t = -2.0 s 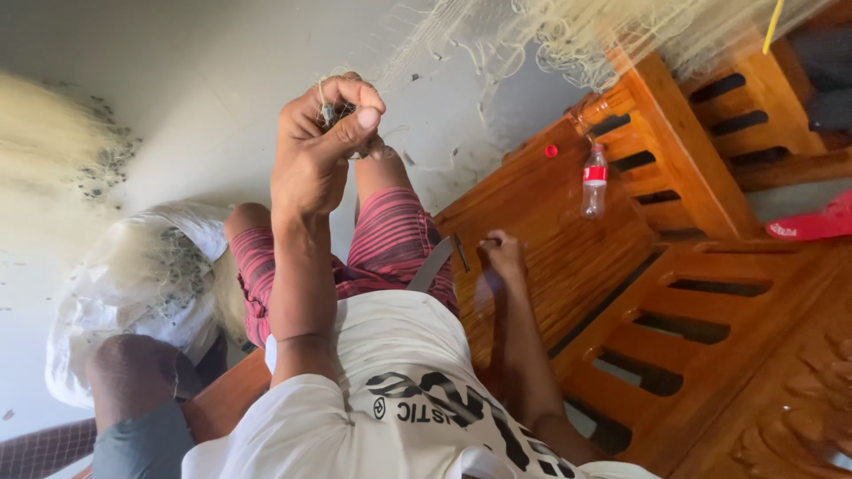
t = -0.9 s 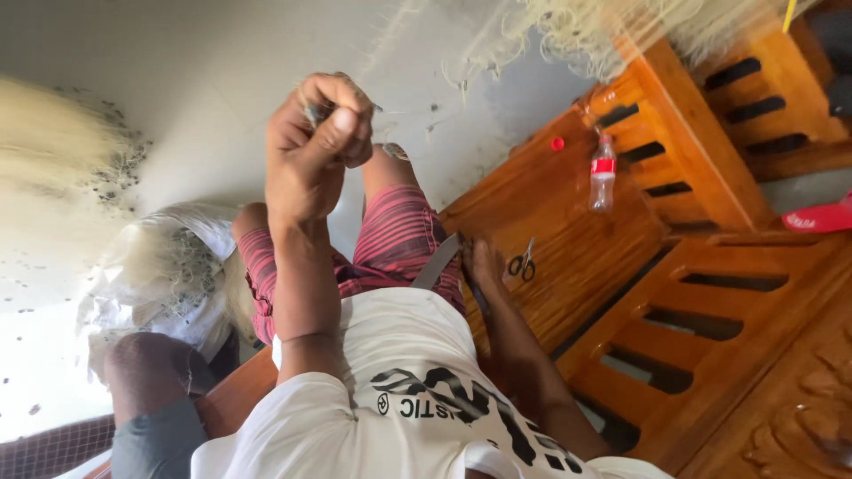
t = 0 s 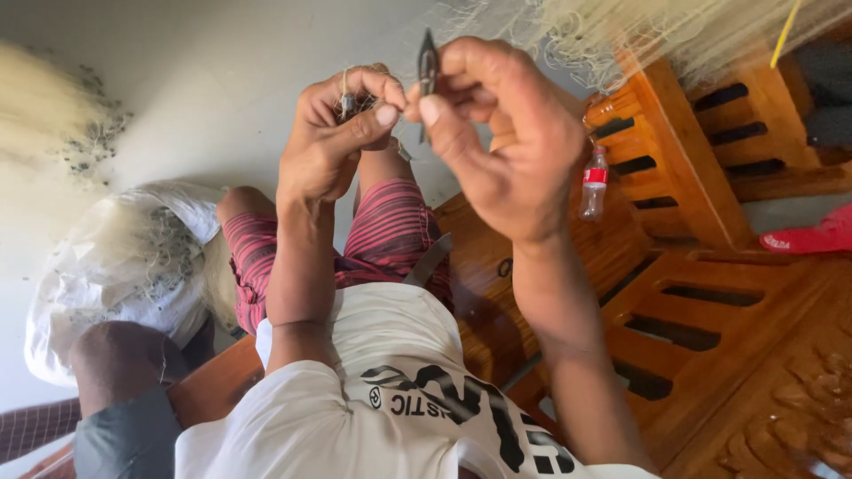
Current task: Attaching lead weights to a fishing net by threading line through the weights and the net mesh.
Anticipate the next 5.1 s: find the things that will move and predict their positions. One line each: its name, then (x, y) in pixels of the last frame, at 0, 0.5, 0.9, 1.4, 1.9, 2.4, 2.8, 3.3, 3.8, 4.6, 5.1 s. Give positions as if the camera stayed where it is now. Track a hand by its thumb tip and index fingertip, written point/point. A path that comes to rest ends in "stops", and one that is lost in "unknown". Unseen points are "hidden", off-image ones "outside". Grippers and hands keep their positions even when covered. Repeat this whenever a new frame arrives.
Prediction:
black netting needle: (426, 77) (430, 89) (423, 122) (424, 94) (424, 64) (419, 102) (473, 106) (540, 101) (488, 142) (448, 149) (482, 163)
fishing net with lead weights: (353, 104) (343, 100) (339, 92) (361, 98) (344, 99) (330, 91) (343, 98) (352, 102) (347, 108) (334, 110) (336, 108)
left hand: (392, 116)/(398, 103) (391, 104)/(390, 98) (384, 99)/(385, 90) (397, 107)/(403, 105) (391, 117)/(385, 101) (372, 97)/(371, 90) (391, 102)/(387, 100) (402, 107)/(398, 108) (405, 126)/(399, 112) (389, 122)/(383, 110) (389, 122)/(384, 113)
right hand: (423, 107)/(437, 64) (425, 110)/(433, 78) (431, 141)/(416, 123) (233, 234)/(210, 220) (423, 96)/(426, 69) (423, 128)/(421, 105) (465, 135)/(461, 106) (510, 122)/(506, 107) (438, 130)/(437, 124) (395, 131)/(396, 128) (433, 142)/(429, 140)

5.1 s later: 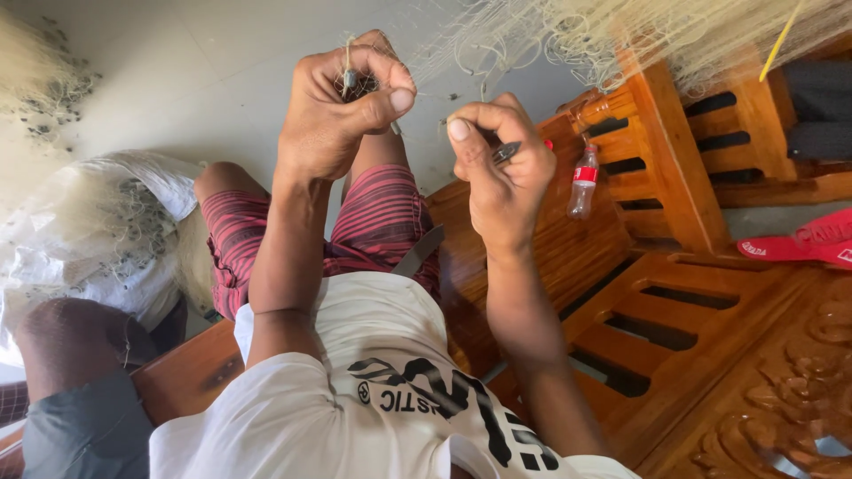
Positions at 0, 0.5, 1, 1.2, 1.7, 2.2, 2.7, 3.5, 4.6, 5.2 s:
black netting needle: (505, 153) (520, 164) (528, 168) (531, 169) (482, 134) (448, 125) (439, 117) (414, 181) (480, 240) (430, 170)
fishing net with lead weights: (353, 82) (352, 83) (350, 86) (348, 86) (346, 87) (349, 93) (356, 92) (357, 95) (357, 93) (336, 106)
left hand: (408, 102)/(404, 92) (411, 106)/(406, 96) (406, 107)/(403, 98) (406, 106)/(404, 97) (401, 103)/(398, 96) (405, 118)/(398, 104) (413, 123)/(403, 111) (410, 117)/(405, 108) (407, 115)/(402, 110) (386, 126)/(384, 121)
right hand: (455, 127)/(452, 124) (472, 141)/(470, 137) (480, 147)/(478, 142) (483, 148)/(481, 144) (468, 152)/(464, 97) (426, 124)/(442, 105) (451, 129)/(465, 104) (409, 195)/(425, 175) (487, 263)/(505, 246) (399, 168)/(399, 156)

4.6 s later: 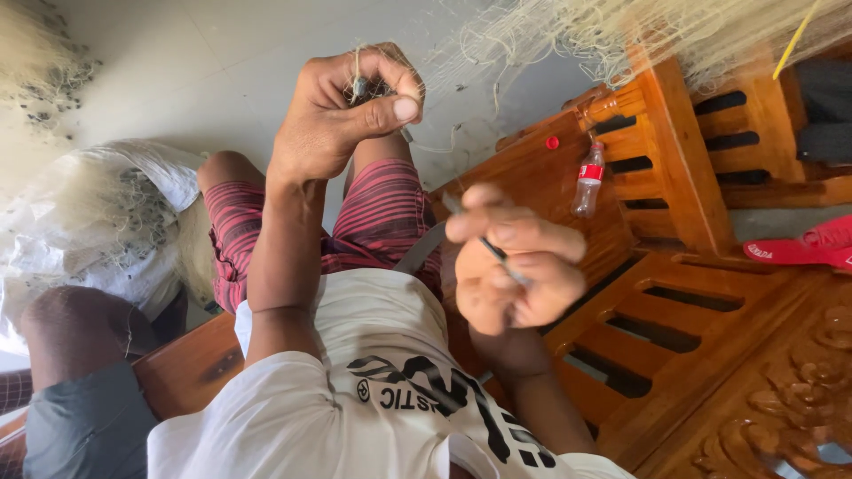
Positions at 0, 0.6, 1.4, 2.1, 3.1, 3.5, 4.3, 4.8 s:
black netting needle: (487, 243) (436, 170) (434, 135) (414, 193) (431, 152) (369, 157) (365, 154) (460, 207)
fishing net with lead weights: (363, 89) (342, 102) (284, 103) (312, 110) (299, 111) (305, 111) (329, 117) (346, 118)
left hand: (414, 112)/(409, 107) (392, 123)/(390, 118) (332, 121)/(331, 114) (366, 152)/(338, 128) (310, 108)/(311, 132) (322, 110)/(326, 134) (360, 123)/(363, 150) (368, 123)/(364, 147)
right hand: (494, 267)/(513, 251) (405, 167)/(405, 154) (409, 152)/(404, 145) (380, 186)/(383, 156) (424, 150)/(400, 138) (394, 163)/(371, 160) (363, 165)/(363, 133) (461, 233)/(468, 214)

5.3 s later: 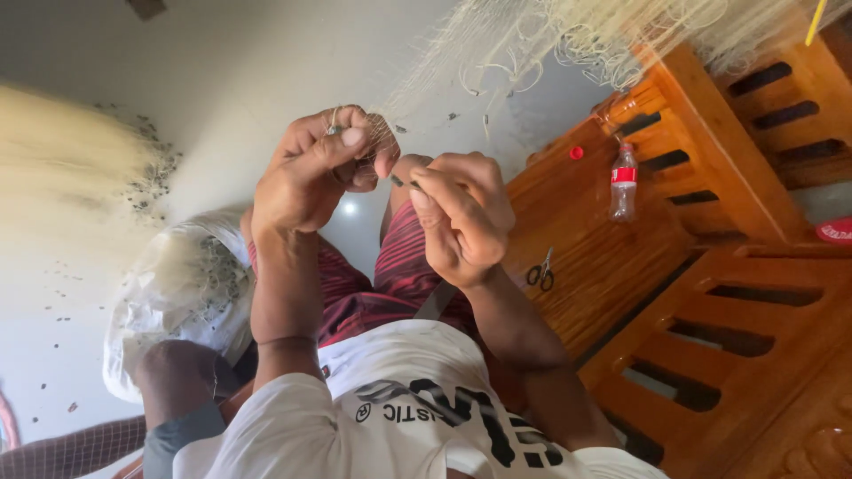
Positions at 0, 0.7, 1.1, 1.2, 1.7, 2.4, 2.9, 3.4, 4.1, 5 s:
black netting needle: (406, 184) (446, 160) (438, 168) (438, 168) (436, 170) (426, 176) (429, 159) (587, 201) (459, 165) (446, 214)
fishing net with lead weights: (341, 134) (352, 135) (348, 141) (349, 140) (351, 142) (366, 144) (380, 149) (367, 141) (356, 151) (326, 175)
left hand: (362, 135)/(365, 156) (380, 138)/(374, 162) (376, 140)/(370, 167) (376, 142)/(372, 169) (377, 146)/(373, 172) (396, 149)/(393, 170) (429, 157)/(419, 173) (397, 152)/(405, 158) (393, 171)/(392, 173) (353, 178)/(363, 183)
right hand: (417, 188)/(415, 172) (422, 162)/(419, 144) (414, 166)/(409, 152) (416, 169)/(410, 155) (419, 173)/(413, 158) (429, 186)/(439, 174) (413, 160)/(423, 121) (568, 207)/(585, 182) (457, 152)/(446, 151) (427, 222)/(420, 197)

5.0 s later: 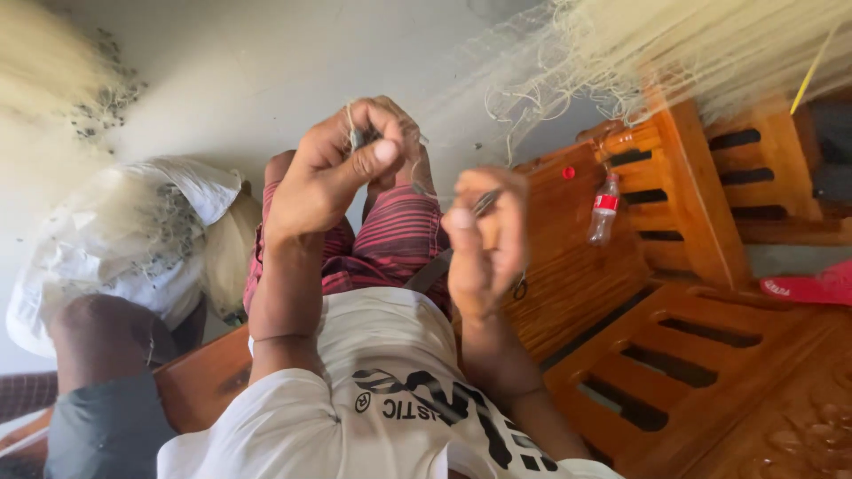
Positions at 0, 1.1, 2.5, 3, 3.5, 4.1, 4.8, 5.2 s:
black netting needle: (485, 204) (437, 179) (308, 53) (452, 159) (449, 165) (515, 200) (568, 191) (487, 173)
fishing net with lead weights: (359, 137) (360, 144) (343, 124) (349, 131) (350, 133) (370, 136) stops
left hand: (390, 145)/(396, 154) (408, 159)/(409, 161) (379, 127)/(380, 136) (388, 137)/(377, 156) (392, 141)/(378, 157) (413, 168)/(386, 154) (409, 167)/(379, 149) (416, 163)/(387, 152)
right hand: (463, 208)/(460, 180) (442, 186)/(460, 158) (333, 139)/(325, 139) (447, 152)/(438, 163) (436, 161)/(431, 165) (508, 219)/(510, 208) (559, 204)/(561, 178) (450, 187)/(454, 162)

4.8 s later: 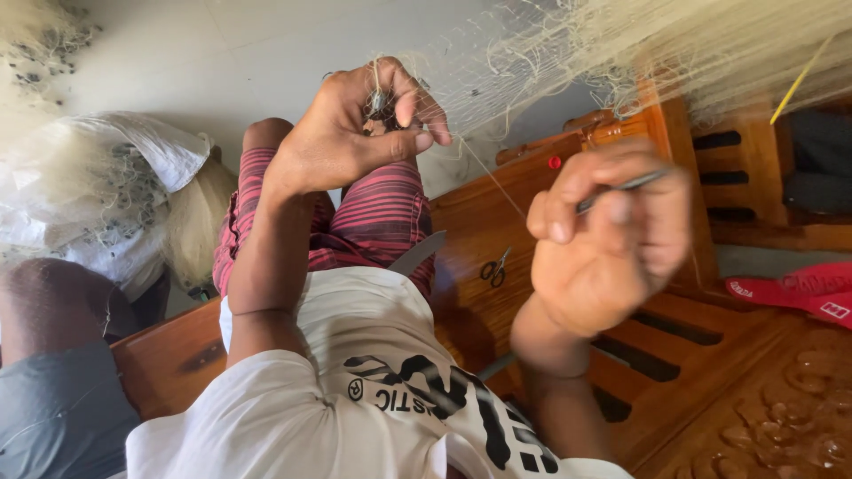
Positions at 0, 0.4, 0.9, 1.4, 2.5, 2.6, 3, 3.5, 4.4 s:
black netting needle: (620, 190) (512, 160) (540, 163) (560, 162) hidden hidden (491, 155) (467, 341) (468, 238)
fishing net with lead weights: (379, 106) (387, 107) (390, 113) (390, 115) (399, 125) (398, 123) (387, 103) (387, 102) (384, 83)
left hand: (426, 145)/(398, 122) (435, 142)/(408, 127) (436, 144)/(409, 131) (435, 148)/(412, 135) (427, 179)/(416, 151) (425, 166)/(412, 149) (427, 138)/(410, 122) (428, 135)/(406, 120) (433, 98)/(402, 93)
right hand: (609, 204)/(615, 176) (470, 172)/(478, 144) (490, 180)/(499, 151) (499, 165)/(518, 144) (286, 267)/(273, 257) (297, 266)/(284, 254) (489, 177)/(502, 151) (483, 347)/(485, 344) (477, 240)/(458, 225)

